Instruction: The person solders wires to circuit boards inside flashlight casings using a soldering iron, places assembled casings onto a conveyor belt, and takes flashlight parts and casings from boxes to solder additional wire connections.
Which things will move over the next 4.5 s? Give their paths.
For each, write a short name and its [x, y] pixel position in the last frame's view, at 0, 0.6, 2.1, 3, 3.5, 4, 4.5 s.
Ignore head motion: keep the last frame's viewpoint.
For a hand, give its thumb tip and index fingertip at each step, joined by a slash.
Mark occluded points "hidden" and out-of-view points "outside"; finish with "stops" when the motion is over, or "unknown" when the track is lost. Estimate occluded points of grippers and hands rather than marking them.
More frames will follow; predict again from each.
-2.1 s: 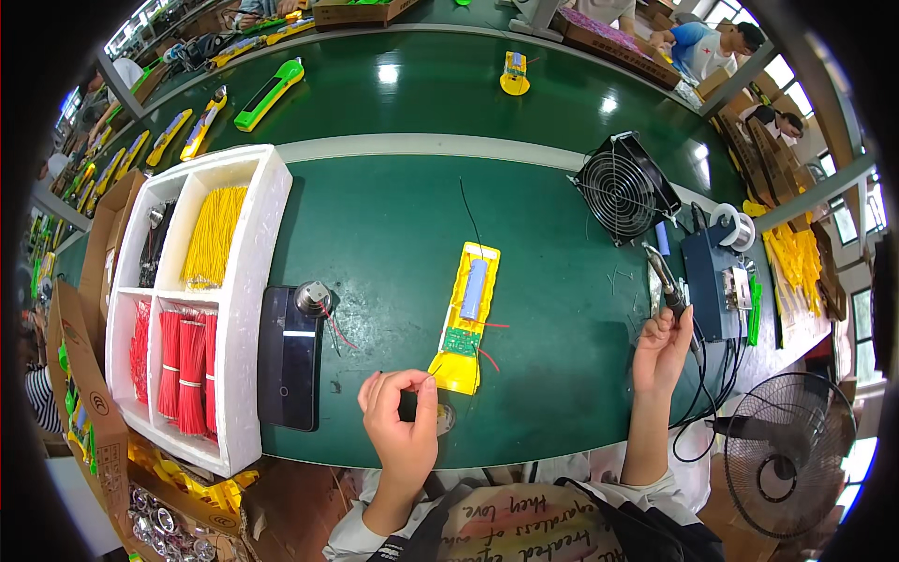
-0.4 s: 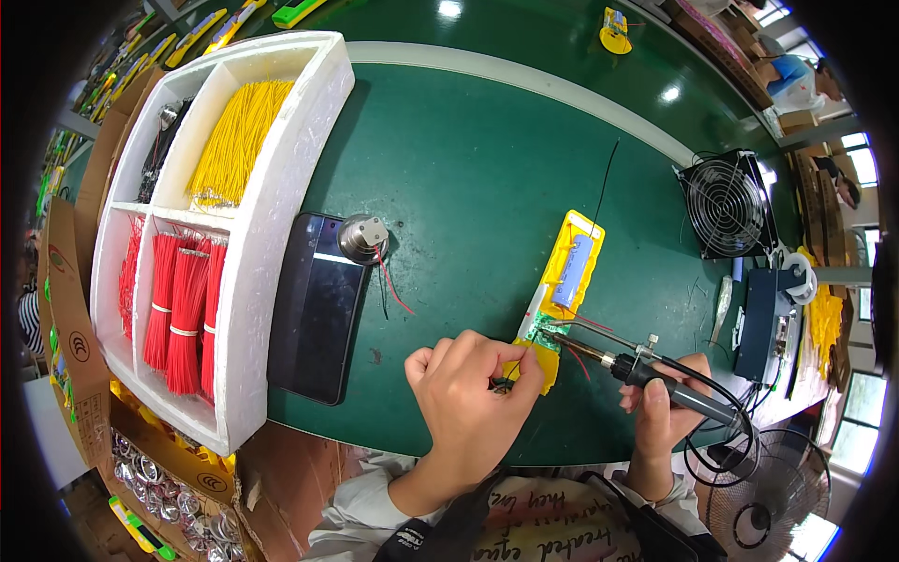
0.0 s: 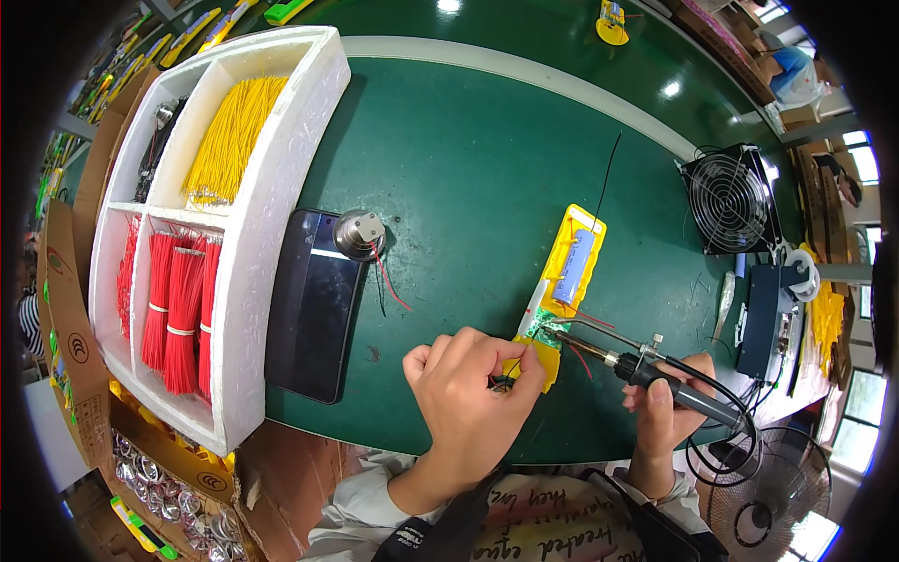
soldering iron: [652, 377] [659, 383] [648, 380] [649, 380] [647, 380] [649, 380] [690, 392]
right hand: [655, 377]/[668, 372] [669, 386]/[680, 377] [655, 380]/[667, 374] [653, 383]/[666, 374] [653, 383]/[667, 374] [657, 385]/[669, 372] [698, 400]/[704, 385]

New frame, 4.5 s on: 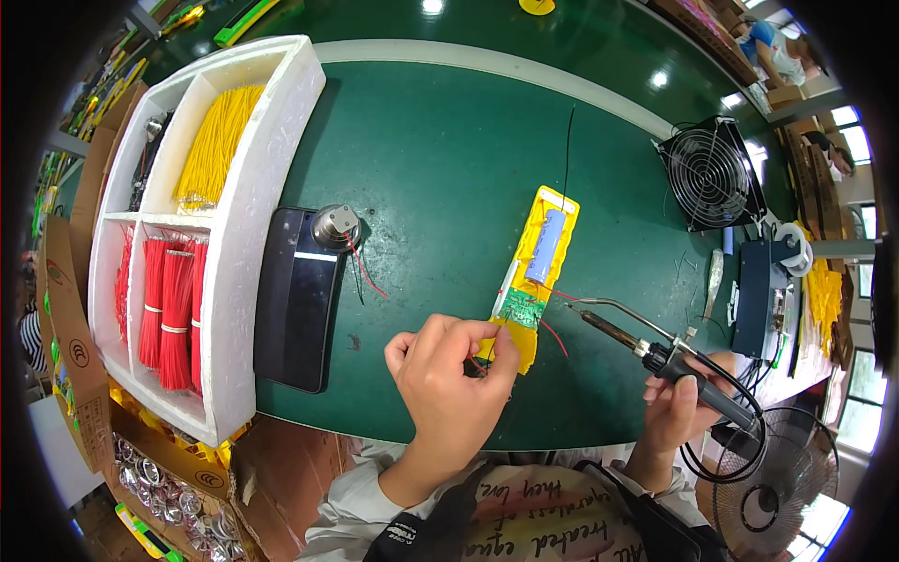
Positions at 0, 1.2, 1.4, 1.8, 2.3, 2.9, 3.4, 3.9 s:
soldering iron: [677, 370] [639, 366] [659, 373] [688, 378] [711, 360] [702, 362] [672, 398] [609, 408]
yellow flashlight casing with battery and circuit board: [535, 278] [533, 279] [533, 279] [531, 278] [514, 306] [478, 328] stops
silver flashlight reflector with wires: [476, 370] [476, 366] [475, 366] [475, 366] [487, 410] [411, 414] hidden hidden
left hand: [501, 335]/[491, 337] [496, 332]/[491, 335] [498, 332]/[490, 335] [495, 330]/[489, 333] [475, 363]/[469, 356] [397, 379]/[408, 357] [428, 386]/[427, 374] [450, 387]/[440, 381]
right hand: [685, 377]/[692, 363] [638, 371]/[656, 357] [662, 382]/[677, 365] [701, 391]/[702, 372] [719, 357]/[721, 354] [709, 361]/[711, 354] [691, 417]/[699, 384] [616, 414]/[640, 395]

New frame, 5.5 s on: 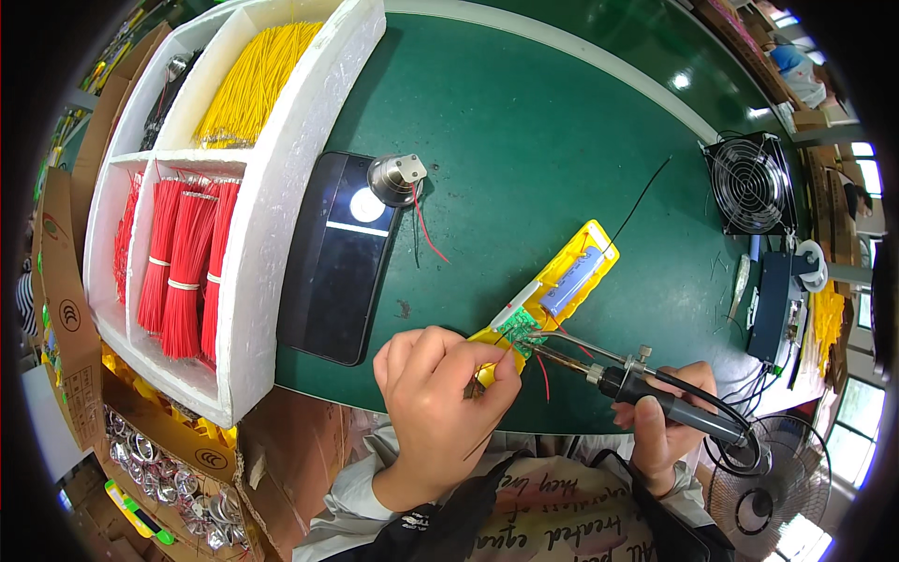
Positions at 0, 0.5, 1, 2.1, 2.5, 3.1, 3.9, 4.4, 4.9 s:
soldering iron: [639, 391] [638, 390] [636, 393] [676, 393] [718, 392] [704, 395] [634, 391] stops
left hand: [505, 364]/[495, 363] [503, 365]/[495, 363] [500, 362]/[494, 360] [494, 356]/[489, 346] [491, 361]/[487, 355] [495, 360]/[491, 353] stops
right hand: [638, 397]/[657, 379] [636, 395]/[656, 379] [632, 405]/[656, 379] [695, 404]/[702, 381] [729, 396]/[730, 381] [718, 405]/[720, 384] [633, 399]/[656, 381] stops

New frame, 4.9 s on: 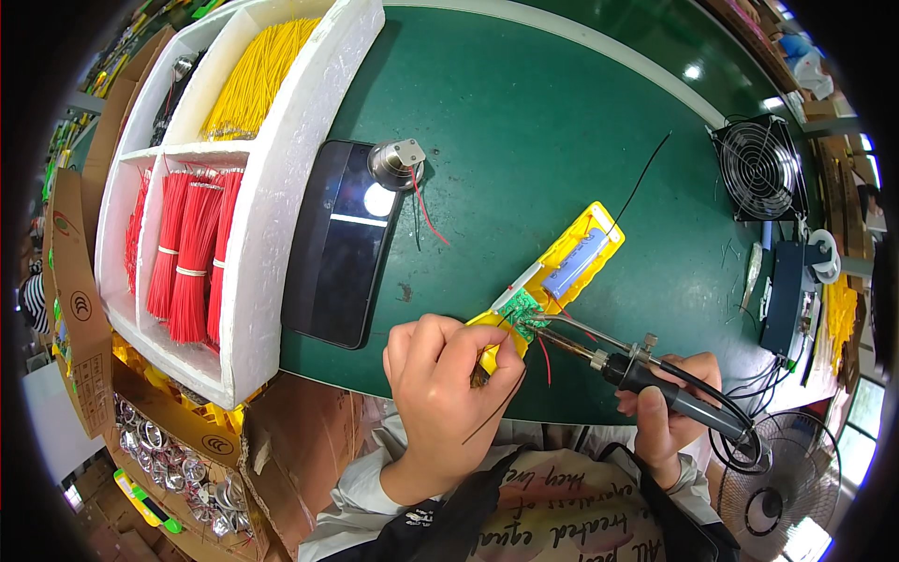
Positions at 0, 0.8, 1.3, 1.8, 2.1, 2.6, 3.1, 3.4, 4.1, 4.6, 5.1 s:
soldering iron: [642, 379] [639, 377] [639, 378] [668, 378] [670, 374] [670, 372] [684, 384] [725, 381] [735, 314] [737, 305] [760, 332]
yellow flashlight casing with battery and circuit board: [549, 285] [549, 285] [549, 285] [549, 285] [549, 285] [545, 287] [550, 291] [560, 293] outside outside outside
silver flashlight reflector with wires: [479, 377] [479, 377] [479, 377] [479, 377] [479, 377] [475, 379] [476, 381] [480, 394] [491, 72] outside outside
right hand: [639, 387]/[663, 369] [638, 388]/[660, 367] [636, 388]/[661, 368] [674, 387]/[691, 366] [675, 380]/[692, 362] [675, 376]/[692, 363] [692, 392]/[700, 371] [738, 390]/[737, 371] [743, 317]/[743, 311] [744, 307]/[738, 305] [773, 333]/[766, 325]

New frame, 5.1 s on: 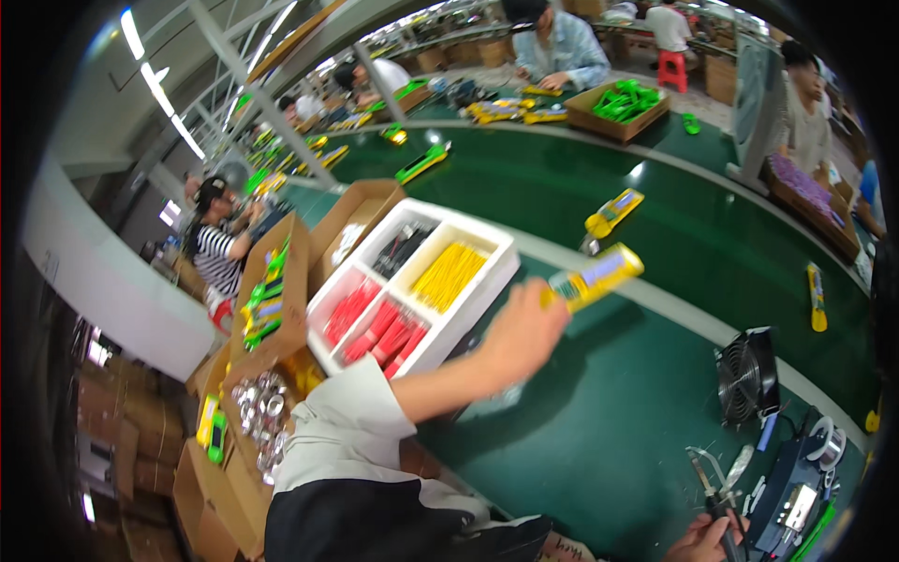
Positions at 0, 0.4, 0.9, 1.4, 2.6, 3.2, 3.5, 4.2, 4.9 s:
soldering iron: [718, 514] [721, 521] [699, 524] [713, 532] [698, 527] [669, 550] [637, 543] [598, 532] [594, 535]
yellow flashlight casing with battery and circuit board: [587, 281] [570, 456] stops
silver flashlight reflector with wires: [493, 356] [493, 356] [498, 357] hidden hidden [491, 476] [504, 479] hidden hidden
left hand: [560, 321]/[553, 313] [531, 473]/[529, 459] [494, 382]/[500, 380] [509, 435]/[509, 432] [504, 455]/[505, 454] [520, 463]/[522, 463] [527, 470]/[527, 468] [542, 472]/[539, 472] [540, 471]/[536, 473]
right hand: [727, 515]/[729, 510] [730, 531]/[737, 518] [705, 528]/[713, 516] [719, 530]/[724, 525] [705, 525]/[707, 523] [676, 555]/[685, 546] [640, 545]/[653, 541] [596, 532]/[613, 532] [590, 534]/[608, 536]

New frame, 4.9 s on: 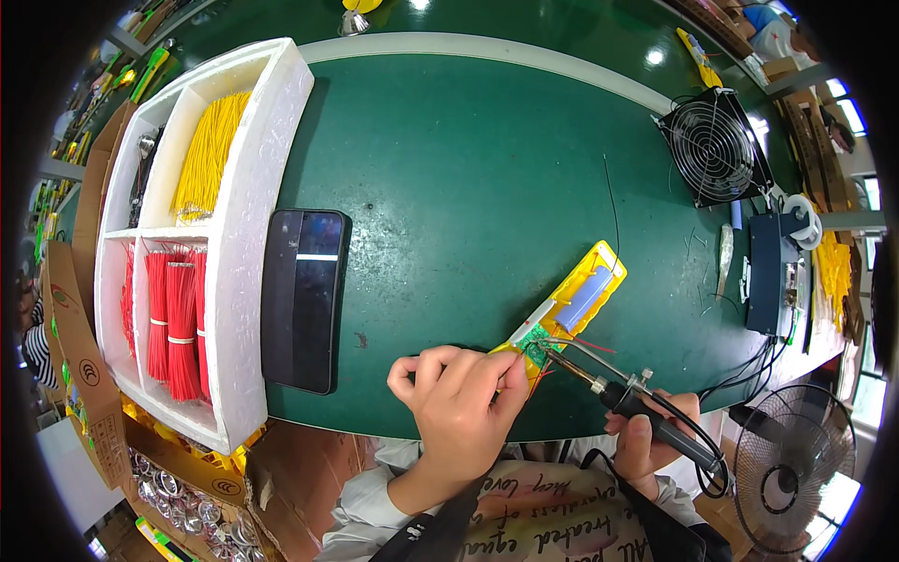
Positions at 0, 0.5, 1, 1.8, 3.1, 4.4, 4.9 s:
soldering iron: [636, 410] [636, 409] [663, 416] [713, 380] [640, 414] [662, 418] [712, 393]
left hand: [508, 362]/[508, 370] [508, 361]/[507, 368] [509, 363]/[509, 366] [507, 385]/[510, 374] [507, 386]/[507, 379] [509, 380]/[504, 370] [545, 356]/[521, 312]
right hand: [634, 413]/[651, 400] [634, 418]/[652, 402] [660, 428]/[675, 406] [720, 380]/[724, 376] [640, 420]/[659, 403] [664, 429]/[680, 406] [722, 399]/[721, 387]

